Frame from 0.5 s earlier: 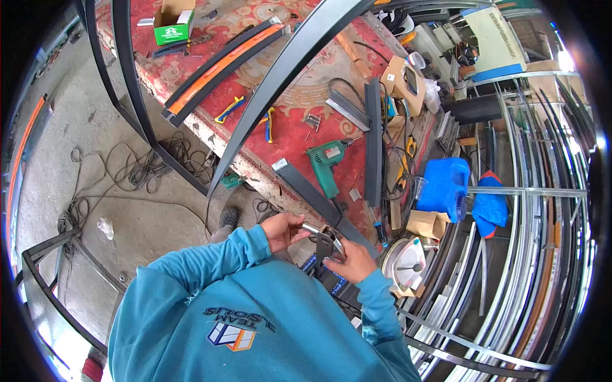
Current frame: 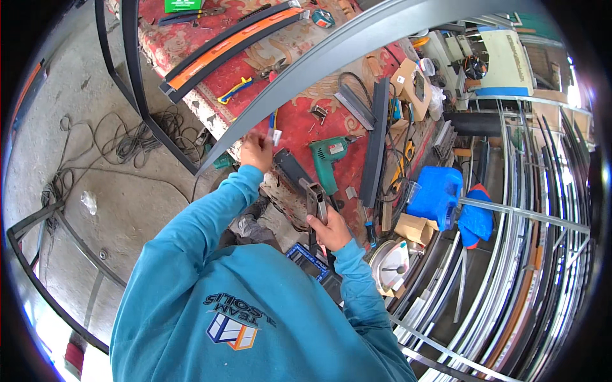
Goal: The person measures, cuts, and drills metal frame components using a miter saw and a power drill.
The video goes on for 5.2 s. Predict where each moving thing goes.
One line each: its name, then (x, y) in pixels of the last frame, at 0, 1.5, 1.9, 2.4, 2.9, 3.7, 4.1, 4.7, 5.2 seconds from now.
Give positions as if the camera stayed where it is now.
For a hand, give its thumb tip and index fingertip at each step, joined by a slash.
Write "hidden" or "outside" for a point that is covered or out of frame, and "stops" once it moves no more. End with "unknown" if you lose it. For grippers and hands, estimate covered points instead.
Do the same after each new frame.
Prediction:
silver locking pliers: (318, 207) (293, 173) (292, 173) (303, 167) (310, 178) (296, 156) (318, 186) (376, 202) (339, 151)
left hand: (272, 141)/(265, 140) (280, 158)/(276, 154) (280, 168)/(272, 164) (333, 218)/(326, 207) (314, 184)/(317, 184) (324, 201)/(318, 192) (300, 203)/(302, 205) (279, 169)/(272, 156) (280, 171)/(274, 158)
right hand: (309, 218)/(315, 213) (297, 182)/(308, 174) (295, 175)/(308, 179) (295, 174)/(312, 157) (306, 181)/(308, 158) (292, 159)/(298, 146) (310, 190)/(310, 179) (378, 218)/(382, 211) (329, 165)/(352, 155)

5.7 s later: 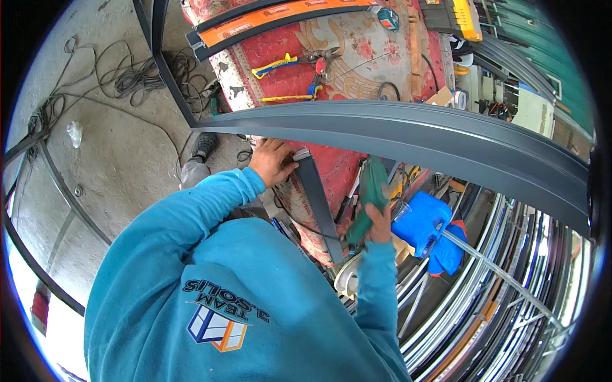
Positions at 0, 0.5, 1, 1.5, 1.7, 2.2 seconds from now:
green power drill: (371, 196) (323, 213) (314, 208) (308, 202) stops
right hand: (364, 203)/(377, 182) (322, 252)/(342, 200) (312, 244)/(333, 195) (307, 235)/(329, 180) (312, 237)/(327, 181) (314, 240)/(322, 180)

